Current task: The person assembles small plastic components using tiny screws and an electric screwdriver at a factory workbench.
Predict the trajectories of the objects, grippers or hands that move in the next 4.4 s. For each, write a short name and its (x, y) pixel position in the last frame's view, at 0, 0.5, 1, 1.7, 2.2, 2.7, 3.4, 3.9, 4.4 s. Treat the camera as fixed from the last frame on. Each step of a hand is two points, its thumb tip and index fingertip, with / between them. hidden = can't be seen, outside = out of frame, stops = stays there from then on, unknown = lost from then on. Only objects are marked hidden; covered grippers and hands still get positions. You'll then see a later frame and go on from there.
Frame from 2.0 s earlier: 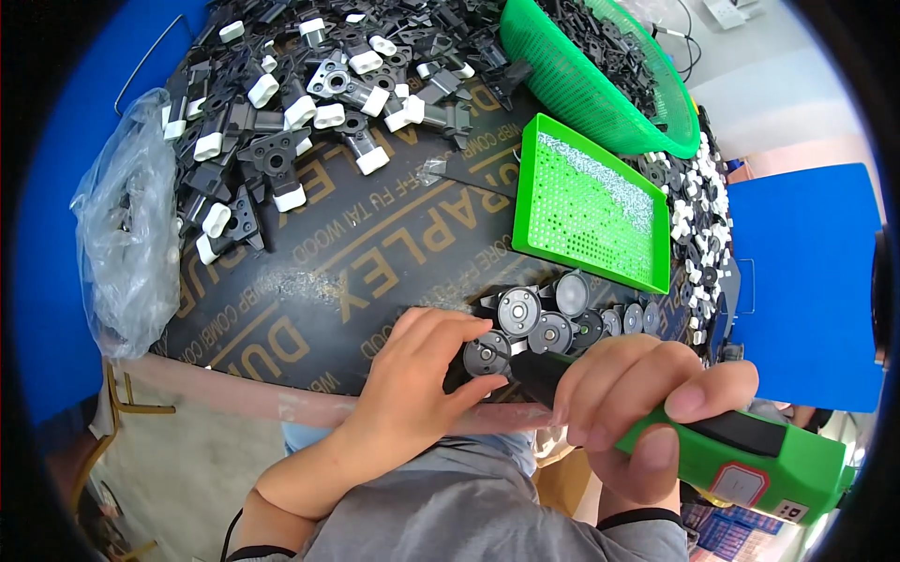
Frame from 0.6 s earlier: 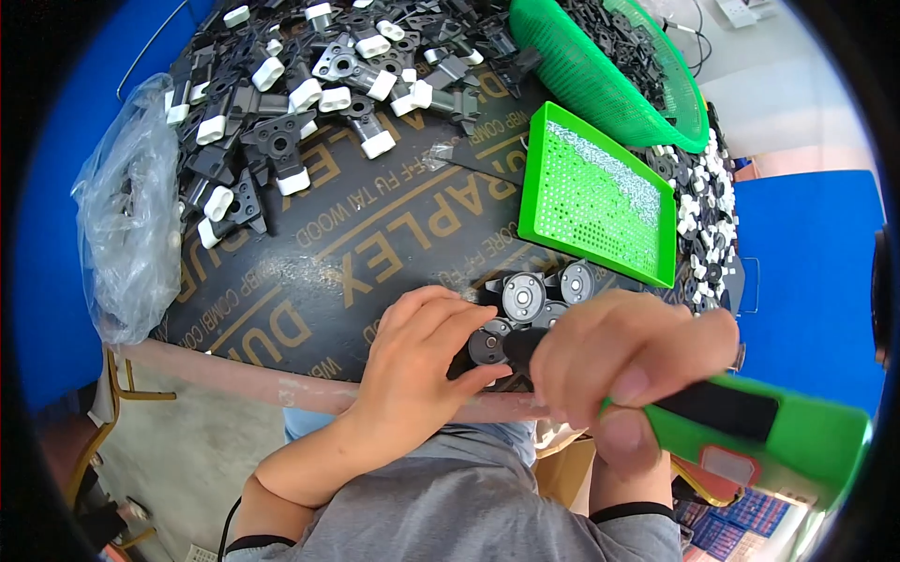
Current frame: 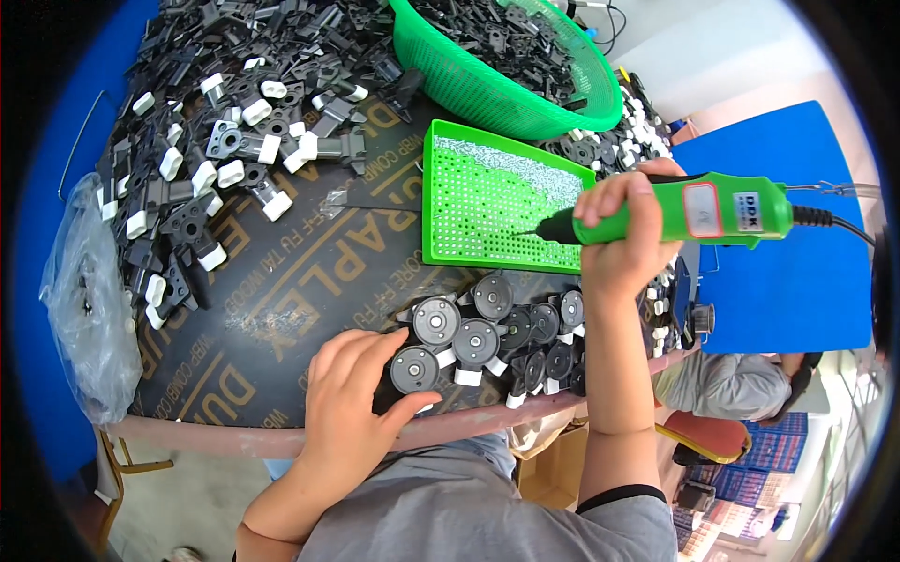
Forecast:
green electric screwdriver: (668, 214) (658, 211) (659, 212) (613, 497) (627, 498) (765, 366) (719, 292) stops
large bunch of round plastic assemblies: (475, 340) (475, 340) (475, 340) (475, 340) (475, 340) (475, 340) (475, 340) (492, 326) (495, 333)
left hand: (432, 400)/(400, 337) (430, 398)/(401, 338) (428, 397)/(405, 340) (426, 390)/(409, 335) (416, 391)/(404, 337) (401, 374)/(387, 324) (407, 361)/(382, 263) (465, 361)/(470, 276) (459, 340)/(445, 287)
right hand: (637, 177)/(648, 157) (618, 177)/(629, 157) (619, 177)/(632, 157) (536, 510)/(577, 442) (463, 479)/(482, 452) (709, 341)/(721, 305) (563, 365)/(627, 315) (482, 374)/(533, 312) (500, 388)/(550, 330)

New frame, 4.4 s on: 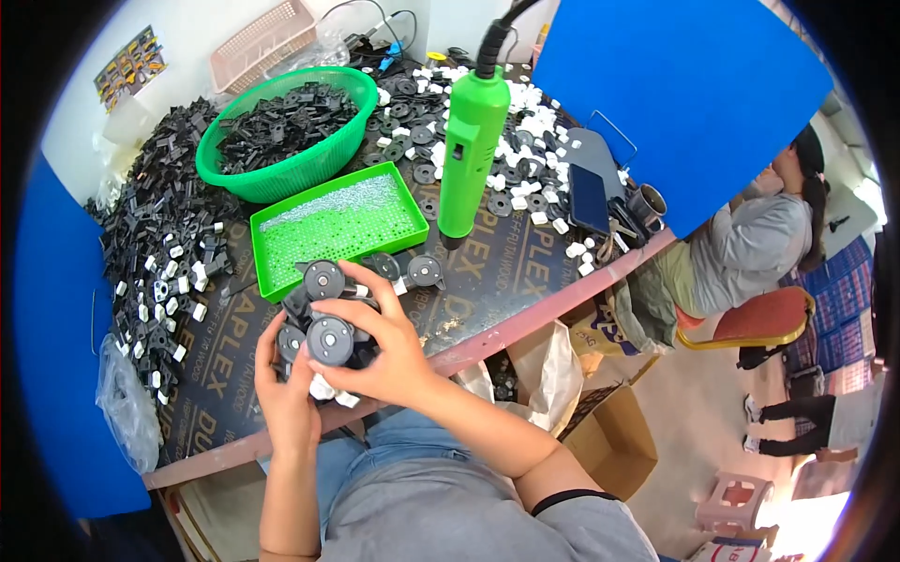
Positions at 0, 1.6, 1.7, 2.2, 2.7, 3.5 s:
small bunch of round plastic assemblies: (404, 273) (404, 273) (404, 273) (362, 306) (349, 304) (499, 374)
left hand: (306, 346)/(287, 315) (389, 362)/(389, 287) (386, 360)/(381, 281) (279, 262)/(261, 229) (282, 271)/(276, 247) (480, 405)/(504, 377)
right hand: (326, 365)/(324, 307) (398, 258)/(438, 206) (388, 264)/(435, 213) (370, 310)/(394, 258) (359, 327)/(359, 283) (532, 405)/(534, 346)

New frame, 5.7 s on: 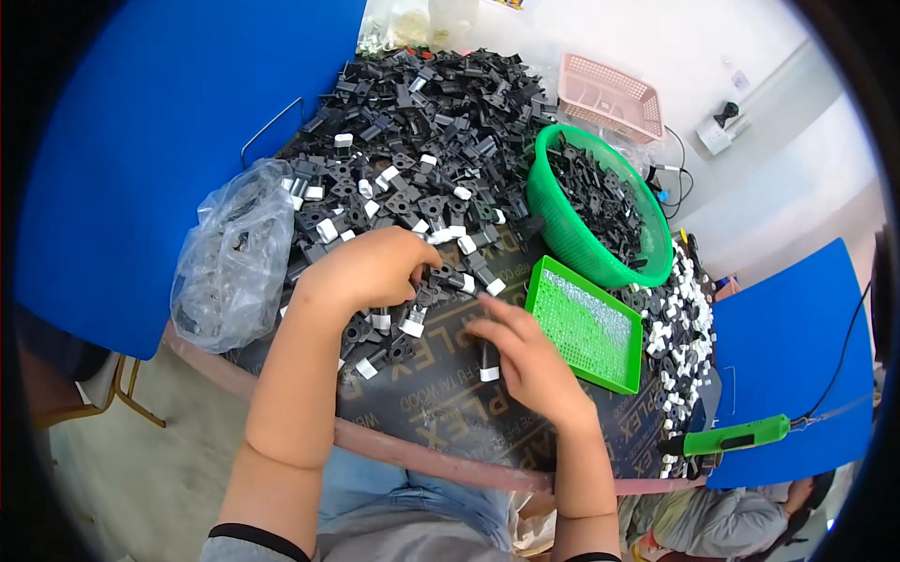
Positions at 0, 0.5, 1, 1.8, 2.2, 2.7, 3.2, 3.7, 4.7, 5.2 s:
black bracket with white tip: (487, 358) (484, 351) (504, 411) (525, 422) (525, 422) (525, 422) (531, 431) (552, 477) (555, 435) hidden
black bracket with white tip: (484, 273) (484, 273) (484, 273) (488, 276) (599, 370) (598, 434) (610, 433) stops
black bracket with white tip: hidden (455, 277) (455, 277) (456, 300) (500, 369) (499, 419) (507, 428) (507, 428) (507, 428) (474, 407)
black bracket with white tip: hidden hidden hidden (400, 374) (400, 374) (400, 374) (400, 374) (400, 374) (406, 390) (409, 399)
left hand: (402, 290)/(435, 263) (397, 293)/(420, 262) (406, 310)/(416, 290) (432, 301)/(457, 288) (482, 361)/(519, 366) (468, 431)/(500, 414) (509, 450)/(531, 399) (539, 475)/(550, 471) (458, 430)/(476, 362) (400, 414)/(398, 372)
right hand: (504, 356)/(481, 328) (490, 382)/(486, 321) (507, 438)/(499, 382) (489, 305)/(499, 280) (607, 389)/(611, 386) (566, 458)/(587, 452) (513, 462)/(542, 406) (513, 496)/(561, 440) (538, 469)/(574, 405) (487, 401)/(474, 386)

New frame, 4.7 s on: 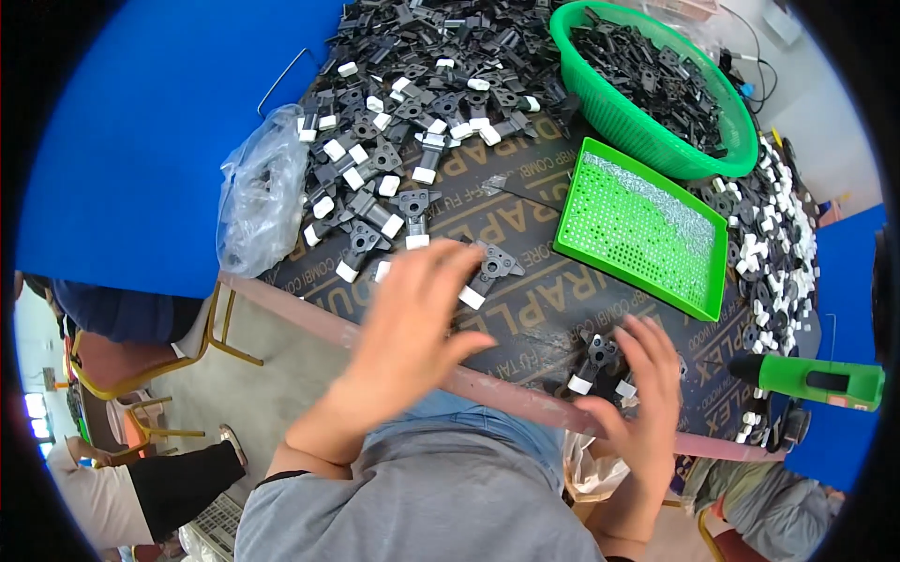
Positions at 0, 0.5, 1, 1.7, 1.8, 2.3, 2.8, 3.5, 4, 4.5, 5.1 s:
black bracket with white tip: (489, 271) (504, 318) (521, 325) (524, 338) stops
black bracket with white tip: (414, 296) (418, 304) (462, 348) (462, 348) (462, 348) (462, 348) (462, 348) (462, 348) (462, 348) (481, 350) (510, 341)
black bracket with white tip: (413, 218) (413, 218) (413, 226) (451, 295) stops
black bracket with white tip: (359, 249) (359, 249) (375, 268) (403, 300) stops
black bracket with white tip: hidden hidden hidden (331, 227) (342, 253) (366, 259) (362, 271) stops
black bracket with white tip: (377, 215) (377, 215) (377, 215) (377, 215) (377, 215) (377, 215) (425, 193) (499, 240) (491, 244) stops
left hand: (477, 343)/(484, 261) (422, 324)/(416, 278) (441, 261)/(426, 197) (399, 312)/(389, 280) (367, 277)/(353, 246) (355, 276)/(348, 253) (426, 209)/(434, 174) (461, 255)/(485, 232) (534, 366)/(545, 307) (467, 382)/(484, 353) (495, 371)/(508, 356)
right hand: (573, 402)/(623, 324) (522, 312)/(503, 293) (552, 339)/(528, 325) (595, 345)/(581, 330) (577, 348)/(561, 332) (429, 561)/(401, 559) outside (643, 423)/(656, 402) (645, 406)/(669, 363) (623, 391)/(656, 347) (724, 386)/(731, 380)

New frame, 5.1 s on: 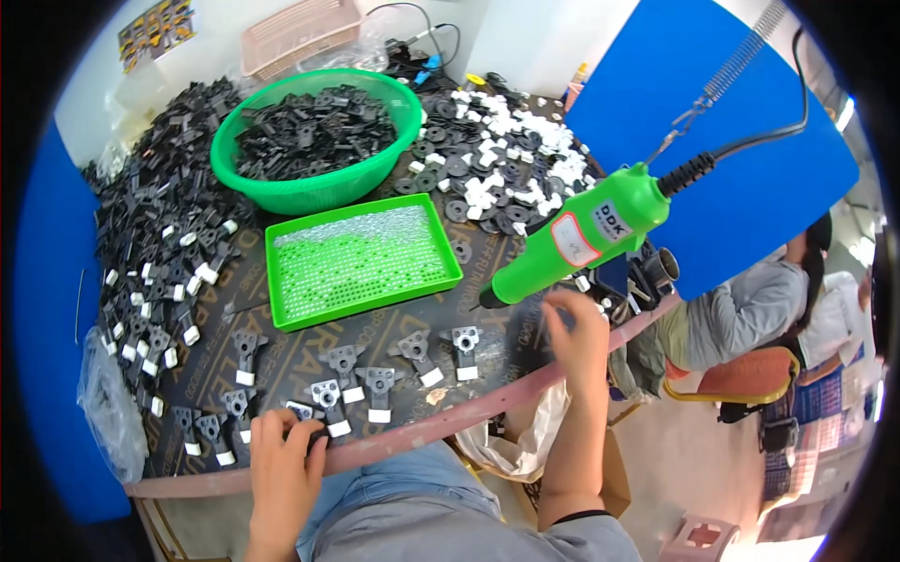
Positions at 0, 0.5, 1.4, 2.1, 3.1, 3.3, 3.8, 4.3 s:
black bracket with white tip: (187, 429) (187, 429) (187, 429) (207, 416) (195, 440) stops
black bracket with white tip: (188, 320) (188, 320) (188, 320) (192, 323) (213, 364) stops
left hand: (318, 447)/(314, 430) (325, 425)/(320, 403) (180, 449)/(166, 433) (217, 441)/(188, 405) (118, 426)/(110, 409) (128, 397)/(126, 387) (103, 399)/(102, 395) (70, 410)/(71, 402)
right hand: (538, 311)/(541, 301) (543, 262)/(545, 248) (559, 375)/(546, 357) (202, 343)/(185, 315) (231, 347)/(218, 334) (243, 333)/(230, 317) (363, 395)/(356, 389) (364, 401)/(359, 398)

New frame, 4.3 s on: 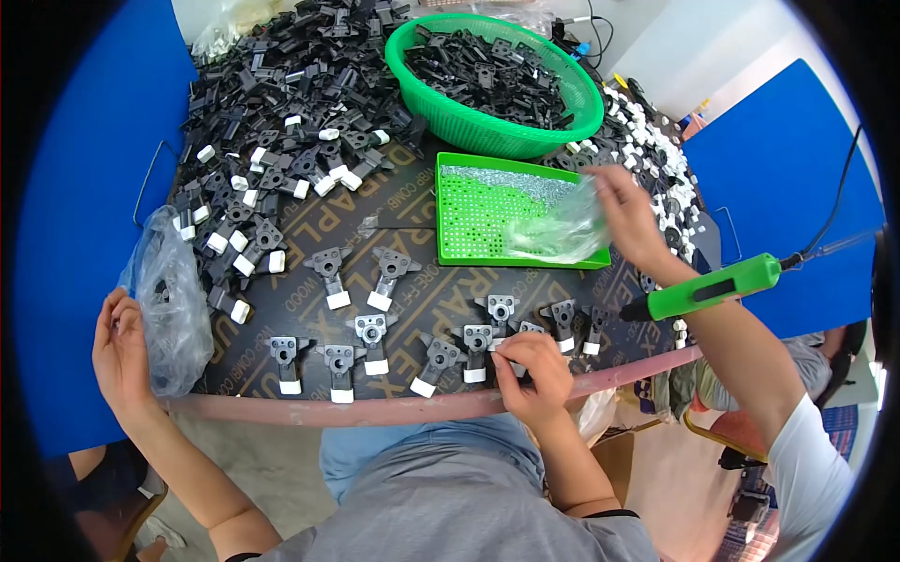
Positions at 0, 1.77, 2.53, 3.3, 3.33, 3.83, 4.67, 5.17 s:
small metal springs: hidden (481, 378) (504, 400) (515, 394) (515, 396) (513, 397) (531, 392) (538, 393)
left hand: (100, 304)/(105, 295) (455, 374)/(473, 365) (498, 395)/(506, 395) (527, 403)/(532, 402) (528, 406)/(533, 405) (528, 408)/(535, 408) (532, 387)/(534, 397) (534, 387)/(537, 397)
right hand: (494, 352)/(499, 348) (521, 244)/(517, 208) (602, 285)/(602, 279) (608, 343)/(611, 337) (607, 344)/(611, 337) (619, 350)/(616, 349) (597, 330)/(598, 327) (589, 332)/(594, 327)

